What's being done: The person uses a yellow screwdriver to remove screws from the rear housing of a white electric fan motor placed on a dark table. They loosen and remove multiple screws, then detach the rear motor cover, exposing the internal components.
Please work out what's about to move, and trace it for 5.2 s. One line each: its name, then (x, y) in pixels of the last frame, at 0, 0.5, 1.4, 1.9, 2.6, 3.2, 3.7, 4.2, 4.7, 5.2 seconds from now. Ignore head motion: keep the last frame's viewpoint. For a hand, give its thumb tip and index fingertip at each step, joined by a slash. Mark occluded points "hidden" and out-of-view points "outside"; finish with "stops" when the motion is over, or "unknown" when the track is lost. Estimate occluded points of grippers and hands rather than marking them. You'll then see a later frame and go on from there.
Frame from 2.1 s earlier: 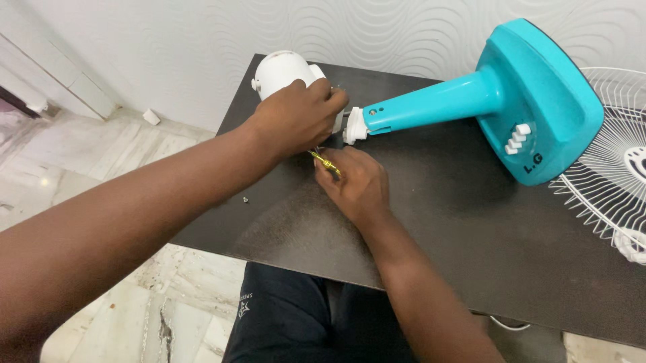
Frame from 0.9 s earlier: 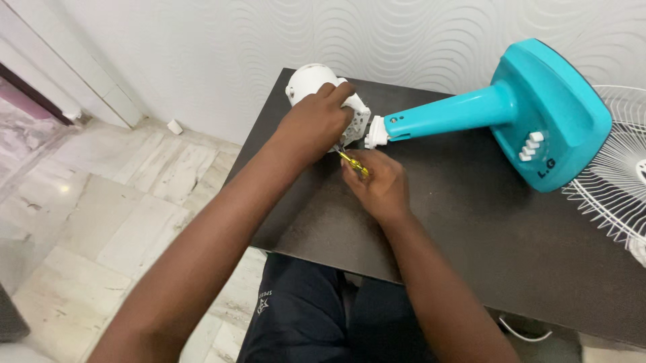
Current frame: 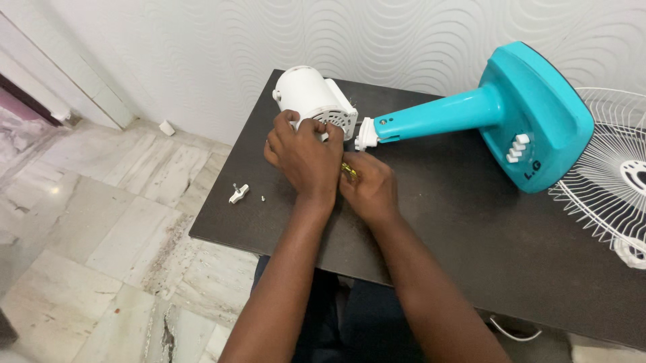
yellow screwdriver: (347, 169) (347, 171) (344, 165) (342, 164) (343, 162) (344, 160) (340, 163) (338, 160) (337, 157) (338, 155)
left hand: (329, 128)/(319, 130) (328, 128)/(320, 129) (327, 135)/(316, 138) (319, 137)/(311, 142) (294, 135)/(290, 130) (314, 140)/(295, 134) (312, 145)/(295, 140) (303, 141)/(295, 136) (305, 143)/(300, 140) (306, 144)/(299, 141)
right hand: (340, 172)/(342, 156) (340, 172)/(342, 158) (337, 166)/(340, 155) (337, 165)/(340, 153) (335, 163)/(344, 159) (336, 161)/(342, 158) (338, 170)/(344, 162) (334, 164)/(338, 149) (336, 158)/(340, 148) (340, 155)/(342, 140)

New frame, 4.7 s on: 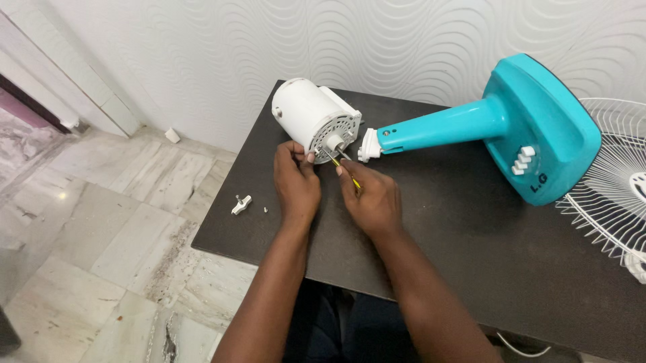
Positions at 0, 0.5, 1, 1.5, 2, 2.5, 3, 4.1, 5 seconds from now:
yellow screwdriver: (340, 167) (340, 165) (343, 167) (343, 167) (343, 165) (341, 165) (342, 165) (346, 164) (357, 131)
right hand: (339, 169)/(343, 159) (343, 166)/(345, 151) (341, 170)/(346, 147) (340, 170)/(345, 150) (340, 169)/(345, 151) (342, 167)/(346, 148) (342, 166)/(347, 147) (342, 167)/(349, 152) (352, 137)/(358, 124)

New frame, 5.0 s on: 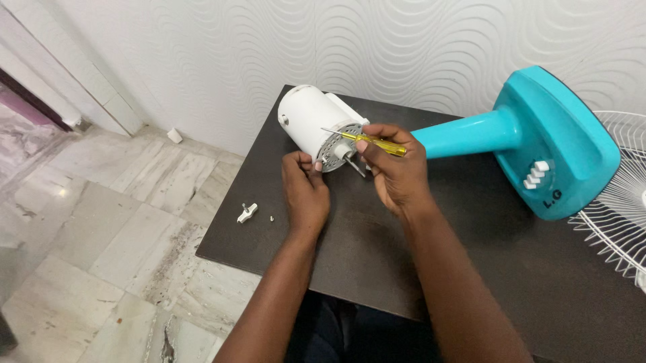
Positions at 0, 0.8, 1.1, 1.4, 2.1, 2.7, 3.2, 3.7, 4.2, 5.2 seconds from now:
yellow screwdriver: (367, 140) (362, 148) (362, 149) (348, 153) (365, 147) (363, 156) (366, 158) (356, 169) (357, 173) (346, 174)
left hand: (316, 164)/(309, 160) (317, 163)/(307, 158) (318, 161)/(308, 157) (320, 162)/(311, 158) (318, 165)/(310, 160) (311, 165)/(303, 159) stops
right hand: (362, 147)/(369, 133) (358, 146)/(367, 137) (349, 149)/(350, 142) (336, 156)/(339, 149) (354, 148)/(349, 139) (348, 156)/(352, 150) (358, 152)/(360, 153) (350, 168)/(353, 159) (356, 172)/(361, 168) (351, 175)/(350, 171)

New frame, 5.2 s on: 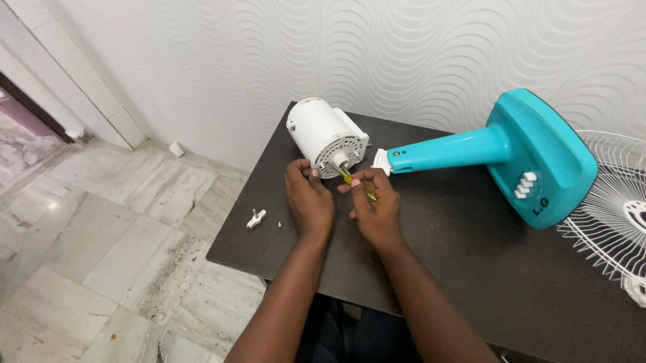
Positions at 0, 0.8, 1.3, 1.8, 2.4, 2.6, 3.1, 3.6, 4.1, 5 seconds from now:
left hand: (314, 171)/(308, 164) (314, 172)/(309, 167) (317, 171)/(309, 165) (318, 173)/(310, 168) (317, 173)/(311, 168) (316, 171)/(310, 166) (317, 171)/(310, 165) (323, 165)/(323, 180) (323, 166)/(326, 177) (321, 166)/(326, 176)
right hand: (355, 181)/(355, 177) (357, 179)/(356, 176) (357, 179)/(357, 176) (350, 182)/(358, 195) (346, 185)/(357, 196) (345, 185)/(355, 181) (347, 183)/(356, 176) (346, 183)/(354, 172) (348, 181)/(351, 173) (344, 185)/(352, 163)

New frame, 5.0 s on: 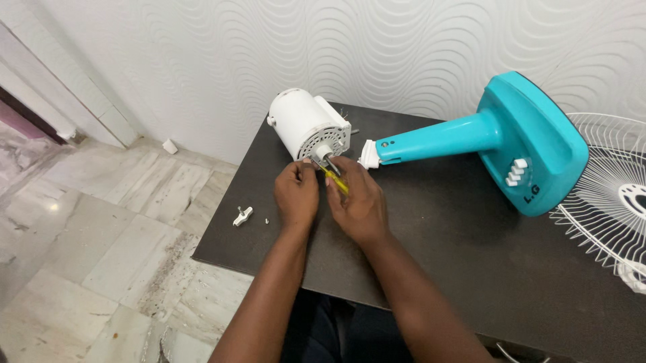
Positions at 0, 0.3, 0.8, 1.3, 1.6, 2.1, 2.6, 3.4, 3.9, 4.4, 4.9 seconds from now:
yellow screwdriver: (332, 176) (333, 177) (330, 177) (346, 169) (340, 170) (354, 164) (343, 168) (344, 170) stops
left hand: (307, 161)/(314, 171) (308, 162)/(314, 172) (307, 162)/(313, 173) (308, 164)/(309, 175) (311, 159)/(306, 168) (310, 164)/(299, 163) (302, 167)/(295, 165) (308, 167)/(299, 164) (316, 162)/(313, 158) (316, 163)/(310, 160) (312, 164)/(306, 159)
right hand: (329, 180)/(336, 157) (331, 179)/(338, 157) (326, 183)/(336, 160) (342, 172)/(348, 156) (335, 174)/(341, 168) (343, 167)/(351, 180) (333, 172)/(343, 183) stops

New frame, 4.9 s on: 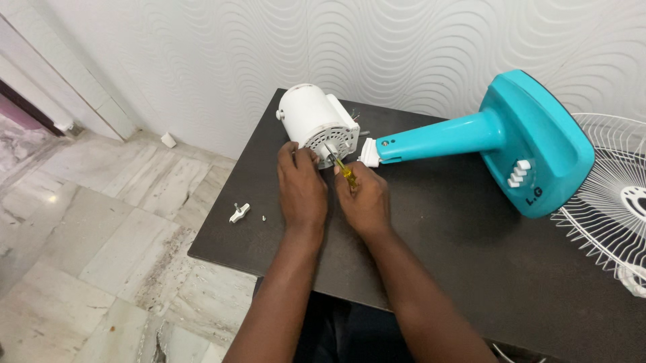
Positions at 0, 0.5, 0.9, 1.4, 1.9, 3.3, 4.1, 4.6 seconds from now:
yellow screwdriver: (344, 170) (349, 167) (346, 169) (345, 169) (345, 169) (352, 163) (362, 156) (349, 165)
small metal screw: hidden hidden hidden hidden (264, 219) (278, 206) (278, 206) hidden
left hand: (313, 159)/(308, 154) (326, 186)/(322, 181) (313, 215)/(316, 203) (274, 229)/(269, 223) (269, 230)/(254, 215) (349, 135)/(321, 121) (330, 140)/(302, 127) (302, 136)/(294, 144)
right hand: (336, 171)/(345, 178) (342, 168)/(350, 176) (339, 173)/(349, 184) (338, 171)/(348, 182) (338, 172)/(348, 185) (344, 162)/(352, 179) (345, 163)/(357, 171) (330, 178)/(345, 180)

